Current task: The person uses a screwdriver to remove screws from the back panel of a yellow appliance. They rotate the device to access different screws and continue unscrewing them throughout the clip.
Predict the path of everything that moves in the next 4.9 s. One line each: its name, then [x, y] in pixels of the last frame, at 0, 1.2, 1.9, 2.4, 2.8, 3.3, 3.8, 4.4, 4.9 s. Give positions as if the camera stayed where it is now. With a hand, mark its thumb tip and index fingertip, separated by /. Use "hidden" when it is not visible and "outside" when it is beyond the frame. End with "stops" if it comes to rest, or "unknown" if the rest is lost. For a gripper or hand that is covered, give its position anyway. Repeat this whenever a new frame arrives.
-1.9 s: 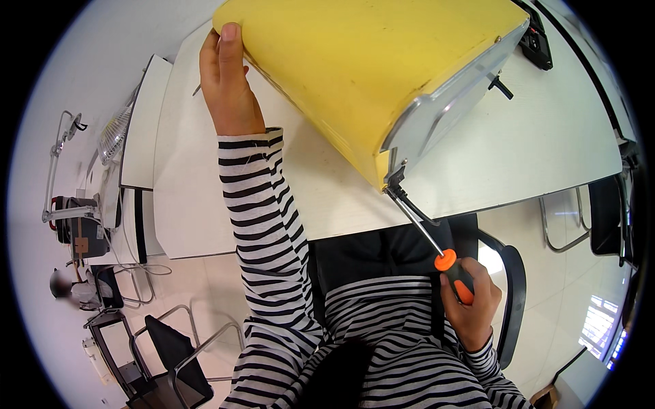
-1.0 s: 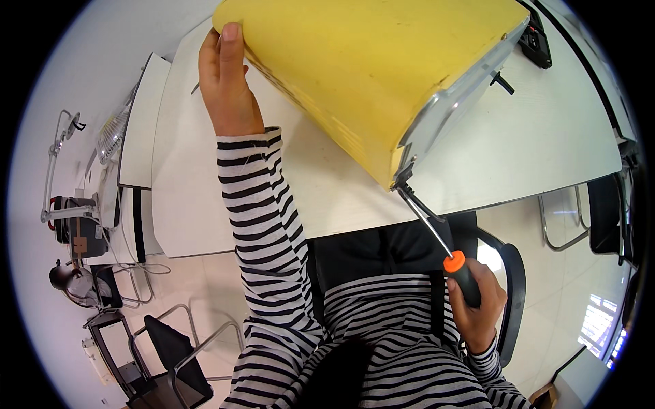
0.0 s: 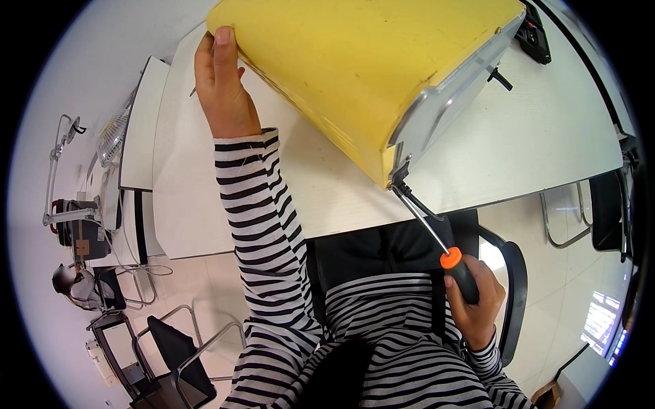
orange and black screwdriver: [449, 257] [446, 263] [440, 267] [446, 259] [440, 259] [444, 261] [458, 257] stops
right hand: [450, 275]/[464, 260] [447, 290]/[460, 266] [444, 301]/[444, 276] [451, 288]/[461, 262] [444, 282]/[453, 258] [445, 297]/[449, 263] [467, 281]/[479, 257] [471, 270]/[485, 259] [465, 276]/[482, 263]

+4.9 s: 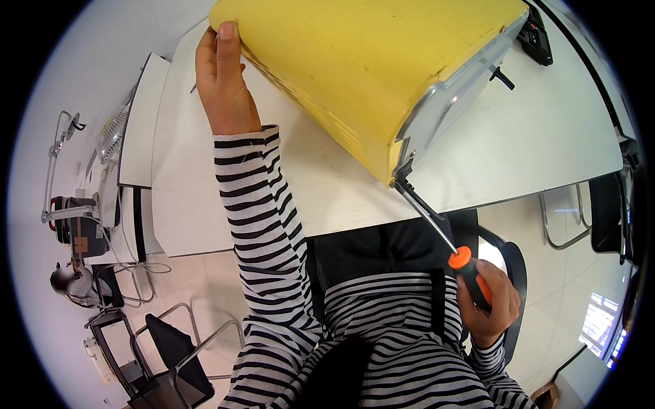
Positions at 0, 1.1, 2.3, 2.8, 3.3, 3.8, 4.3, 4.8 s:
orange and black screwdriver: [458, 256] [433, 271] [441, 266] [439, 263] [436, 260] [427, 265] [420, 268] [417, 261]
yellow appliance with gray metal panel: [380, 64] [357, 62] stops
left hand: [223, 33]/[231, 23] [423, 283]/[433, 267] [449, 280]/[455, 253] [441, 285]/[448, 248] [439, 283]/[445, 238] [431, 288]/[435, 250] [427, 288]/[428, 254] [427, 288]/[436, 251]
right hand: [464, 276]/[482, 262] [457, 280]/[429, 282] [440, 311]/[468, 284] [448, 315]/[468, 276] [481, 294]/[448, 293] [428, 309]/[453, 279] [427, 307]/[450, 283] [458, 299]/[423, 292]

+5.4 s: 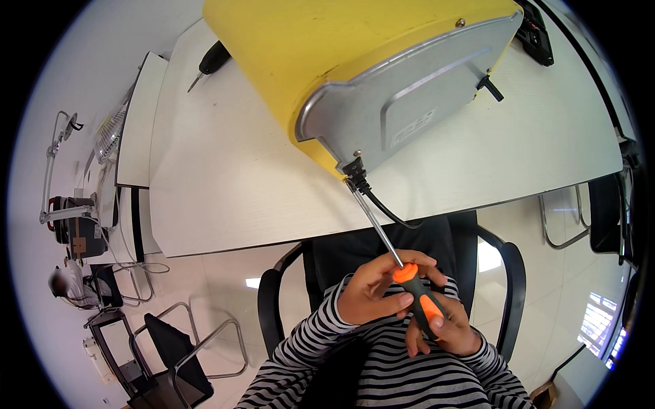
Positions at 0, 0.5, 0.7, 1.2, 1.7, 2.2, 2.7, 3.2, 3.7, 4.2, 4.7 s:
left hand: [416, 295]/[430, 260] [411, 287]/[404, 263] [409, 300]/[418, 259] [415, 290]/[406, 258] [417, 292]/[415, 257] [415, 296]/[423, 262] [415, 291]/[414, 258] [416, 290]/[409, 258] [408, 293]/[414, 263] [403, 296]/[418, 257] [405, 287]/[401, 254]
right hand: [435, 315]/[403, 313] [400, 327]/[411, 290] [423, 321]/[386, 324] [407, 321]/[421, 283] [444, 292]/[405, 303] [447, 291]/[411, 319] [406, 315]/[406, 291] [407, 314]/[420, 279] [423, 308]/[394, 303] [419, 319]/[390, 311] [393, 320]/[401, 288]

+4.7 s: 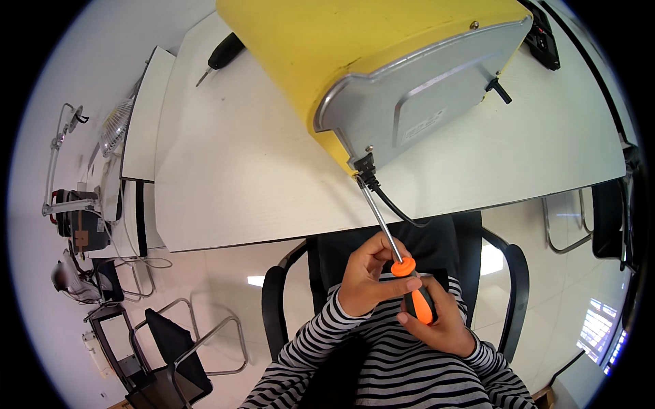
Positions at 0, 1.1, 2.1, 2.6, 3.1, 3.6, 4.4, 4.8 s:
left hand: [412, 285]/[410, 252] [407, 295]/[413, 257] [417, 287]/[411, 252] [409, 292]/[414, 257] [409, 299]/[425, 263] [412, 289]/[414, 250] [410, 293]/[421, 260] [410, 287]/[407, 250]
right hand: [399, 318]/[408, 287] [405, 316]/[399, 279] [401, 322]/[407, 283] [414, 320]/[396, 297] [421, 327]/[398, 317] [402, 317]/[399, 299] [411, 318]/[396, 304] [395, 310]/[408, 276]

